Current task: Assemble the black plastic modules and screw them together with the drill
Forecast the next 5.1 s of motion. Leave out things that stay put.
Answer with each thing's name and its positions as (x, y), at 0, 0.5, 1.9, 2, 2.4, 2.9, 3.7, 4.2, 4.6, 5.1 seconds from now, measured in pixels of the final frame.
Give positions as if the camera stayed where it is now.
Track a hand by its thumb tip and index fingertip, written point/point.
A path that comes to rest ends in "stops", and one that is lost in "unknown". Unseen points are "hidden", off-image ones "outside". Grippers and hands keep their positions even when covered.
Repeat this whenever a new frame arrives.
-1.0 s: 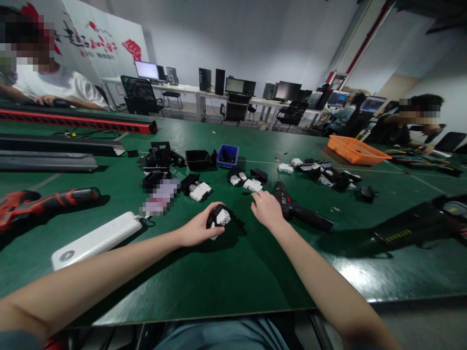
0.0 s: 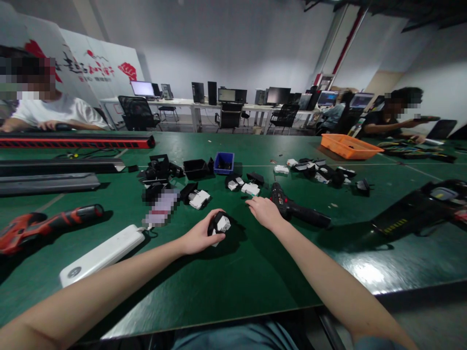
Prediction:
black module with white insert: (220, 225) (221, 225) (221, 226) (221, 226) (219, 222) (210, 212) (213, 214) stops
left hand: (225, 235)/(225, 212) (225, 236)/(226, 213) (225, 237)/(226, 213) (225, 237)/(226, 213) (224, 232)/(224, 211) (218, 218)/(213, 204) stops
right hand: (251, 207)/(247, 204) (250, 207)/(247, 207) (252, 205)/(252, 207) (250, 205)/(250, 206) (251, 207)/(251, 209) (252, 203)/(250, 202) (253, 205)/(251, 205) (251, 206)/(251, 208) (249, 210)/(248, 211) (246, 219)/(244, 217)

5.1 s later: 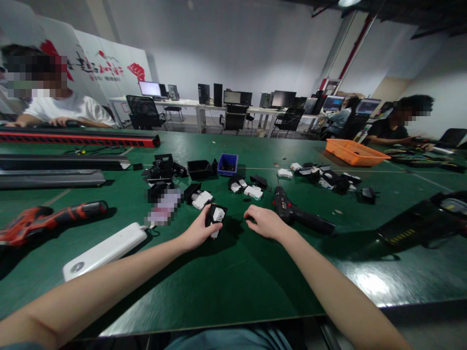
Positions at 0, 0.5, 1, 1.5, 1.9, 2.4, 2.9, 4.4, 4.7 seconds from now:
right hand: (248, 221)/(247, 219) (248, 221)/(247, 220) (234, 223)/(233, 225) (227, 229)/(227, 231) (226, 227)/(230, 232) (249, 215)/(247, 214) (243, 219)/(243, 221) (269, 211)/(263, 200) (289, 219)/(289, 209)

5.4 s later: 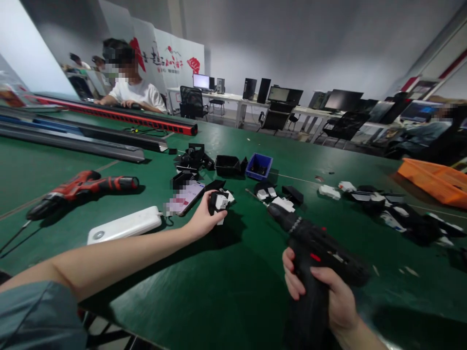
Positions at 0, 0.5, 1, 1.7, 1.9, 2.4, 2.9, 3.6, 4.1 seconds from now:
black cordless drill: (312, 255) (291, 262) stops
right hand: (310, 269)/(291, 262) (292, 274)/(274, 269) (291, 274)/(274, 271) (290, 272)/(277, 275) (291, 273)/(276, 273) (291, 272)/(275, 271) (294, 277)/(277, 276) stops

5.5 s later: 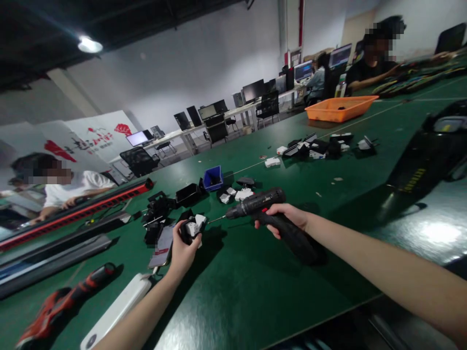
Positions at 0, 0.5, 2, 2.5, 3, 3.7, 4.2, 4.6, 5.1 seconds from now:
black module with white insert: (190, 230) (216, 215) hidden (208, 204) stops
black cordless drill: (269, 208) (279, 194) (271, 212) stops
black plastic housing: (185, 216) (185, 216) (185, 216) (185, 216) (185, 216) (185, 216) (188, 224) (220, 227) (215, 249)
white plastic switch block: (201, 221) (201, 221) (201, 221) (201, 221) (201, 221) (201, 221) (193, 233) (229, 235) (227, 252)
left hand: (200, 233)/(187, 221) (220, 223)/(214, 204) (221, 217)/(223, 205) (228, 283)/(235, 279) (227, 286)/(231, 282) (227, 289)/(231, 285) (225, 289)/(229, 285) (212, 266)/(218, 262) (208, 245)/(207, 231)
right hand: (268, 212)/(259, 226) (283, 203)/(274, 174) (298, 233)/(272, 222) unknown

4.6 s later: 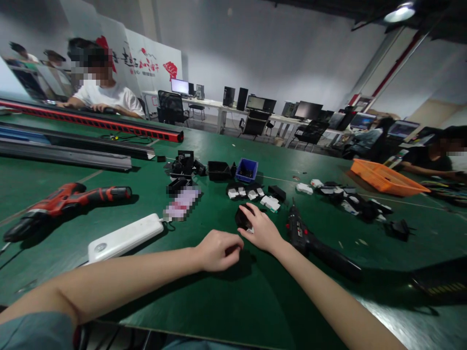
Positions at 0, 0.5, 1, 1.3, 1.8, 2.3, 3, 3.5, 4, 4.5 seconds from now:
black plastic housing: (243, 218) (233, 235) (227, 220) (235, 226) (241, 231) (229, 224) (230, 226) (232, 227) (234, 228) (237, 234)
white plastic switch block: (250, 230) (250, 245) (254, 236) (255, 234) (254, 236) (227, 217) (229, 219) (230, 220) (232, 222) (235, 228)
left hand: (237, 251)/(242, 250) (235, 229)/(236, 216) (228, 217)/(230, 209) (240, 227)/(237, 214) (244, 244)/(245, 219) (231, 212)/(244, 221) (232, 213)/(243, 223) (233, 214)/(243, 225) (232, 218)/(245, 222) (235, 230)/(243, 232)
right hand: (241, 229)/(240, 206) (240, 256)/(239, 220) (257, 250)/(254, 226) (252, 246)/(255, 222) (246, 252)/(257, 222) (249, 269)/(256, 264) (277, 240)/(285, 252) (260, 250)/(262, 253) (271, 238)/(269, 237) (269, 225)/(267, 222)

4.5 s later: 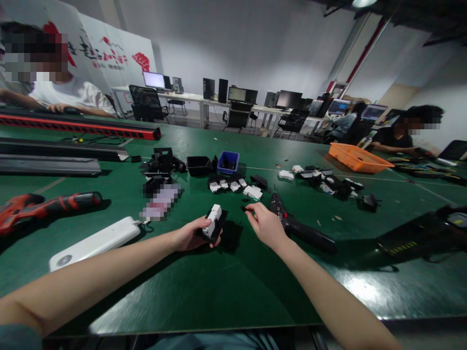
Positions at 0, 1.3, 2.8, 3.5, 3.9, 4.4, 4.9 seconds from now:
left hand: (211, 222)/(221, 223) (216, 219)/(218, 217) (224, 235)/(224, 219) (217, 228)/(223, 215) stops
right hand: (248, 213)/(247, 211) (231, 236)/(228, 230) (228, 235)/(220, 230) (243, 225)/(235, 221) (253, 214)/(254, 218) (248, 222)/(247, 222) (246, 222)/(243, 221)

